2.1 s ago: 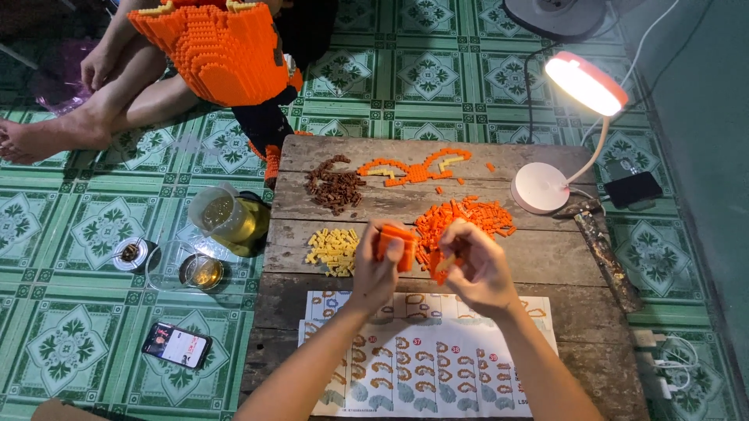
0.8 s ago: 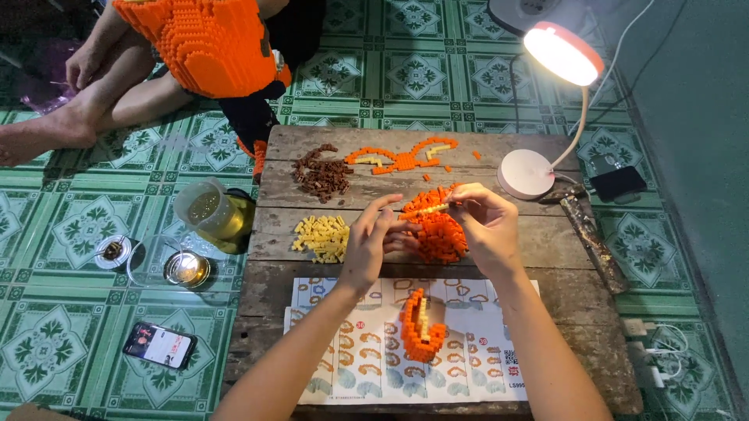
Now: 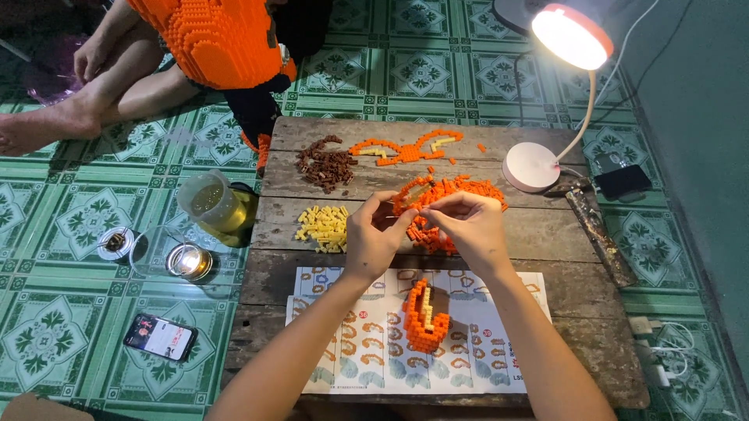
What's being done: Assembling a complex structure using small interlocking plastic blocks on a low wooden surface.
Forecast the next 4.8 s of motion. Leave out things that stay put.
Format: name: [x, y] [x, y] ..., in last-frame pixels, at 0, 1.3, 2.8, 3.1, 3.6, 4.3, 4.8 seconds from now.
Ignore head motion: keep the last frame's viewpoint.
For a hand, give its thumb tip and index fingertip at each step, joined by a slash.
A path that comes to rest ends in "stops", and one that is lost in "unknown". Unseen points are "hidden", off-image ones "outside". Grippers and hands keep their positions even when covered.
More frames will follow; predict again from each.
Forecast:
thin orange and yellow block layer: [412, 199] [417, 208] [404, 216] [353, 180] [294, 156] [368, 180] [372, 182]
left hand: [415, 212]/[402, 197] [411, 222]/[410, 205] [421, 217]/[417, 200] [359, 168]/[363, 158] [293, 149]/[287, 135] [371, 174]/[376, 163] [375, 183]/[373, 167]
right hand: [426, 213]/[431, 207] [442, 208]/[436, 191] [424, 208]/[423, 208] [428, 193]/[427, 195] [341, 178]/[334, 169] [392, 183]/[386, 172] [397, 189]/[393, 181]

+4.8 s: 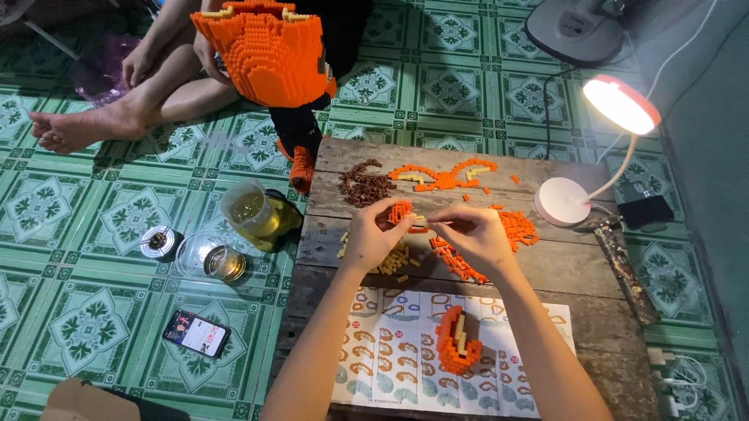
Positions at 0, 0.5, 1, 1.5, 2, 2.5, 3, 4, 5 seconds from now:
thin orange and yellow block layer: [408, 218] [410, 218] [409, 219] [404, 213] [407, 219] [383, 204] [418, 221] [434, 211] [433, 225]
left hand: [411, 219]/[409, 202] [410, 220]/[412, 200] [410, 216]/[408, 201] [397, 205]/[400, 196] [405, 215]/[404, 207] [379, 196]/[379, 191] [415, 211]/[415, 205] [441, 224]/[433, 218] [442, 231]/[432, 217]
right hand: [432, 227]/[428, 219] [428, 226]/[426, 220] [425, 229]/[423, 224] [427, 216]/[426, 210] [415, 226]/[419, 222] [407, 261]/[407, 256] [443, 234]/[438, 224] [469, 225]/[463, 219] [453, 240]/[449, 234]

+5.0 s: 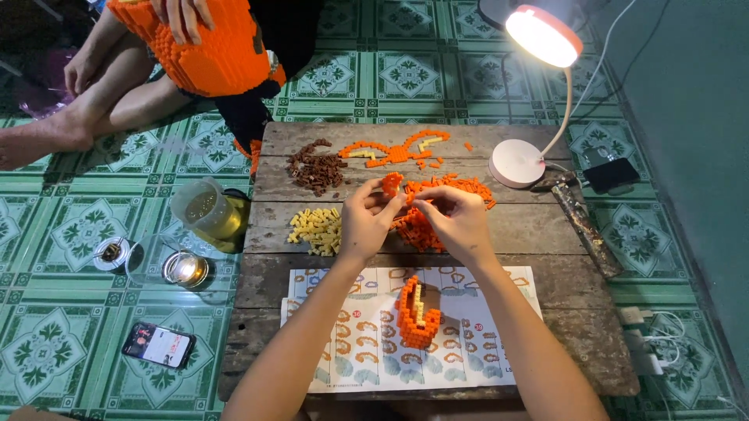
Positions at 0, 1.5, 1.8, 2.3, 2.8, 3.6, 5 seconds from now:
thin orange and yellow block layer: [396, 189] [411, 195] [412, 195] [414, 199] [410, 198] stops
left hand: [405, 196]/[395, 184] [406, 197]/[406, 188] [408, 197]/[407, 190] [414, 203]/[416, 190] [404, 189]/[412, 182] [404, 203]/[400, 188] [405, 192]/[402, 181]
right hand: [418, 202]/[413, 196] [419, 205]/[418, 203] [416, 204]/[415, 201] [417, 203]/[422, 202] [417, 205]/[416, 193] [437, 182]/[426, 184] [431, 195]/[425, 189]

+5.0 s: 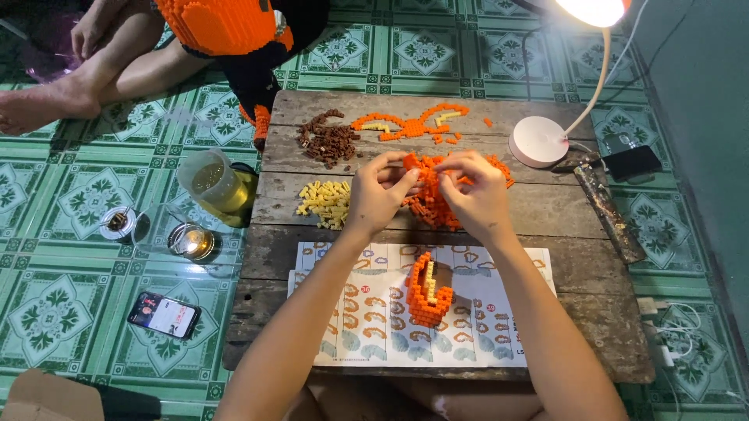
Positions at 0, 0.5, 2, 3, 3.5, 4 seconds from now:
left hand: [416, 169]/[414, 158] [425, 178]/[419, 170] [423, 178]/[432, 179] [411, 178]/[414, 163] stops
right hand: [443, 173]/[437, 166] [435, 174]/[441, 165] [436, 181]/[442, 171] [458, 177]/[445, 167] [437, 174]/[437, 166] [430, 176]/[433, 167]

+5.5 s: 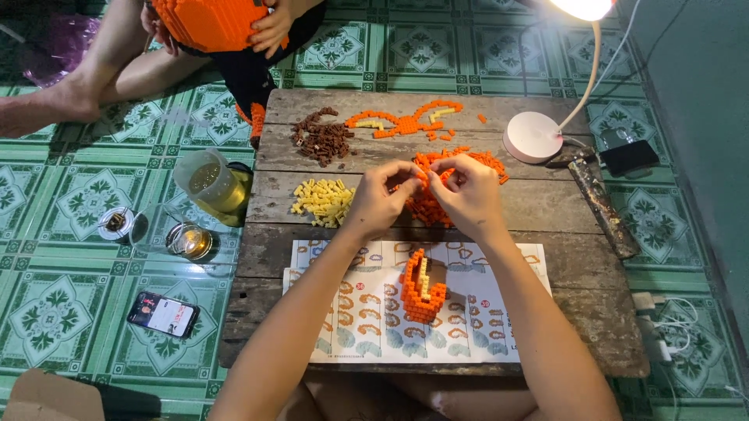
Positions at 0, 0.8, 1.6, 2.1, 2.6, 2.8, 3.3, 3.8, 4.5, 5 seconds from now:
thin orange and yellow block layer: [423, 174] [422, 174] [424, 166] [423, 166] [426, 173] [426, 175] [429, 175] [429, 174] [426, 170] [442, 173]
left hand: [418, 179]/[422, 173] [417, 177]/[420, 163] [417, 170]/[415, 151] [418, 171]/[418, 163] [423, 176]/[421, 171] [423, 177]/[421, 172] [424, 176]/[422, 173] [414, 172]/[419, 167] [420, 172]/[420, 159] [422, 183]/[427, 172]
right hand: [431, 173]/[432, 169] [430, 177]/[428, 172] [435, 173]/[431, 163] [431, 173]/[430, 164] [430, 175]/[434, 170] [429, 175]/[433, 170] [432, 173]/[436, 168] [446, 173]/[437, 160] [431, 173]/[428, 165] [451, 161]/[453, 155]

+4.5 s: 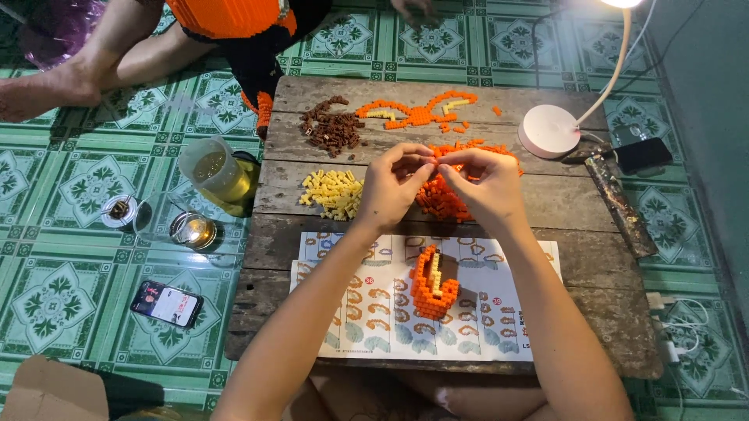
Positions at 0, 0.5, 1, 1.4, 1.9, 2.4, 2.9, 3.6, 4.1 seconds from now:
thick orange and yellow curved block assembly: [433, 284] [433, 284] [433, 284] [433, 284] [441, 284] [432, 190] [423, 193] stops
thin orange and yellow block layer: [438, 164] [453, 167] [474, 164] [468, 164] [471, 176] [463, 172] hidden hidden hidden
left hand: [431, 166]/[432, 152] [433, 176]/[438, 166] [374, 137]/[386, 138] [452, 184]/[462, 180] [443, 321]/[440, 250] [461, 217]/[454, 152] [437, 188]/[436, 158] stops
right hand: [443, 166]/[440, 159] [463, 155]/[465, 149] [468, 153]/[468, 150] [463, 152]/[465, 156] [459, 164]/[459, 171] [450, 174]/[455, 151] [439, 194]/[454, 128] [448, 197]/[435, 140] [445, 203]/[428, 144]

